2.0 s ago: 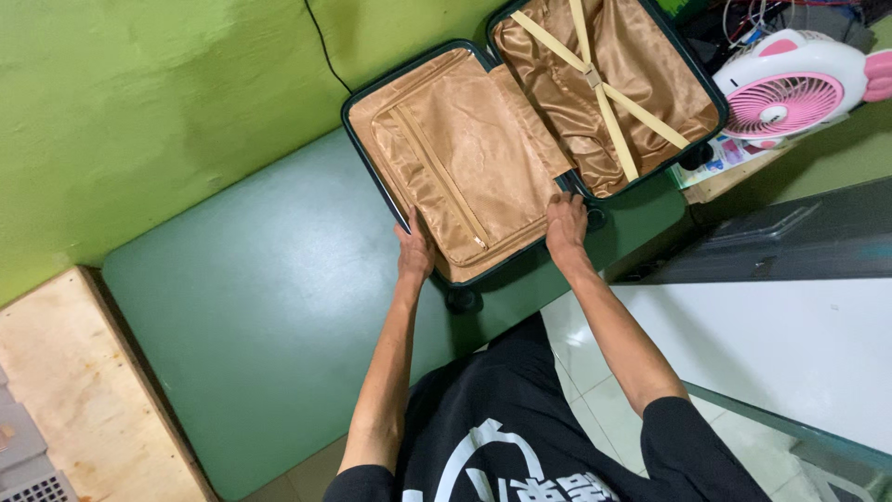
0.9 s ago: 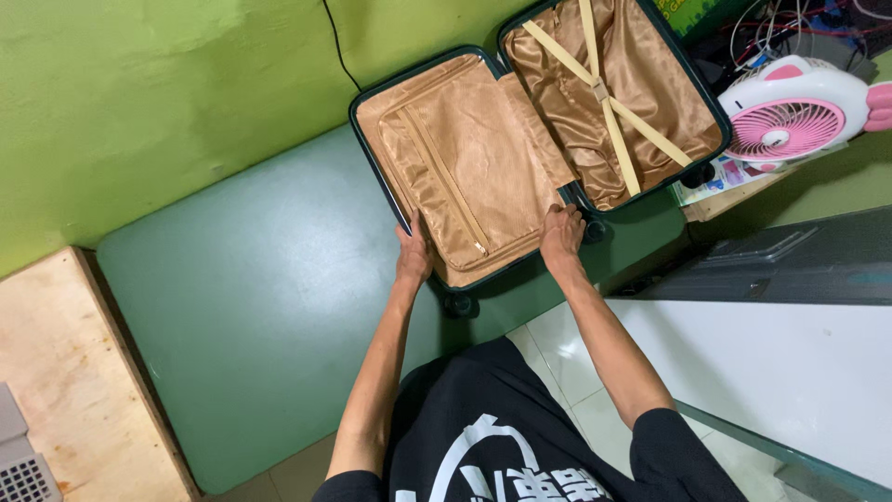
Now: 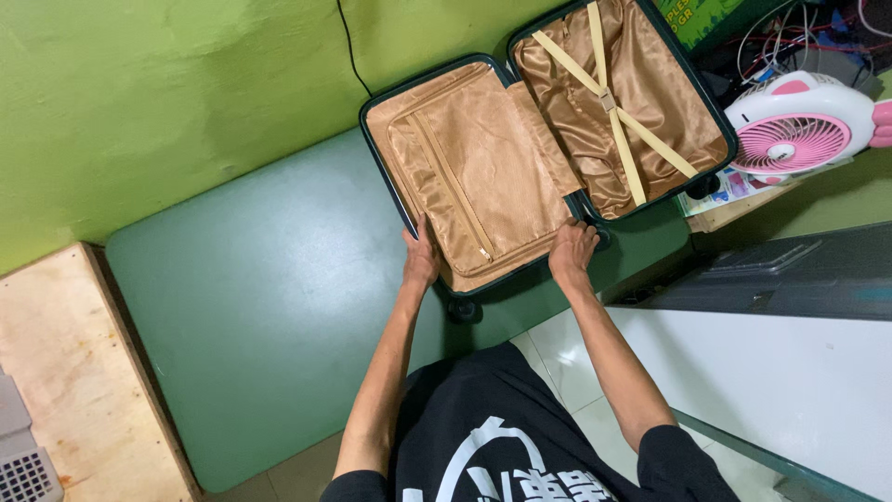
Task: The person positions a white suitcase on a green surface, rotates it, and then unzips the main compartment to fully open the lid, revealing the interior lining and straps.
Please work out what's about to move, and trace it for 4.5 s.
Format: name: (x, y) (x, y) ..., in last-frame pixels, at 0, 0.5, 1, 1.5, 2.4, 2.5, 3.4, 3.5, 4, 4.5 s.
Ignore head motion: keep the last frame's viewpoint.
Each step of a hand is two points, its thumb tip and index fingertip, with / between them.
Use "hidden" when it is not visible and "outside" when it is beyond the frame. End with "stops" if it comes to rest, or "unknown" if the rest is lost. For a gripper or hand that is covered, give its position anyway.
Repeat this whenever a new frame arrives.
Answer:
metal zipper pull of the suitcase lining divider: (563, 223) (565, 226) (562, 227) (558, 229) (552, 236) (551, 238) (540, 248) (539, 248) (529, 246) (523, 248)
right hand: (565, 236)/(571, 225) (558, 239)/(571, 229) (557, 238)/(564, 232) (557, 238)/(559, 236) (552, 242)/(554, 241) (552, 243)/(552, 242) (544, 251)/(541, 251) (545, 251)/(541, 250) (534, 255)/(537, 237) (527, 258)/(531, 243)

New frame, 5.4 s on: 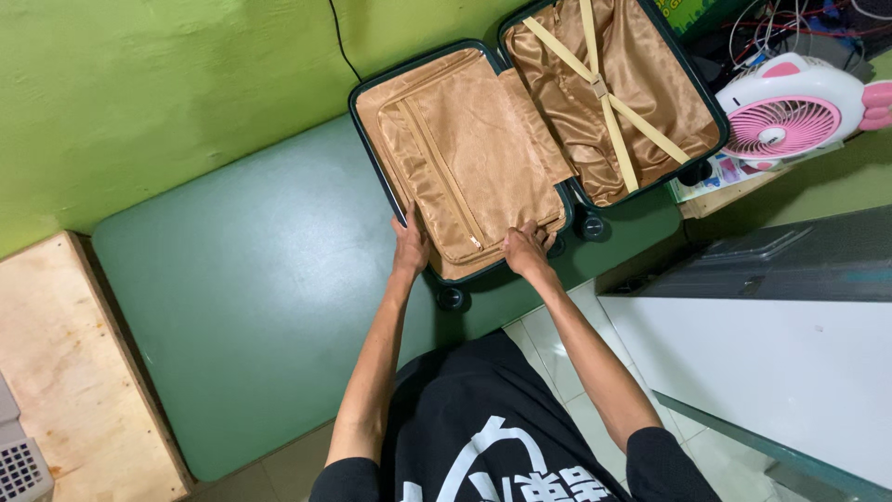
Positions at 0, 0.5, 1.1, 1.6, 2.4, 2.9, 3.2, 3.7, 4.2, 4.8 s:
metal zipper pull of the suitcase lining divider: (505, 240) (498, 244) (493, 246) (492, 247) (490, 242) (484, 245) (485, 245) (490, 251) stops
left hand: (424, 236)/(409, 200) (427, 234)/(410, 196) (430, 237)/(413, 203) (474, 261)/(474, 243) (487, 253)/(477, 244) (485, 255)/(474, 247) (485, 254)/(475, 247) stops
right hand: (506, 246)/(507, 243) (504, 247)/(501, 248) (494, 249)/(497, 250) (491, 253)/(491, 252) (493, 242)/(503, 236) (494, 249)/(493, 242) (492, 244)/(494, 240) (501, 243)/(503, 233) (504, 237)/(509, 230) (507, 237)/(512, 230)

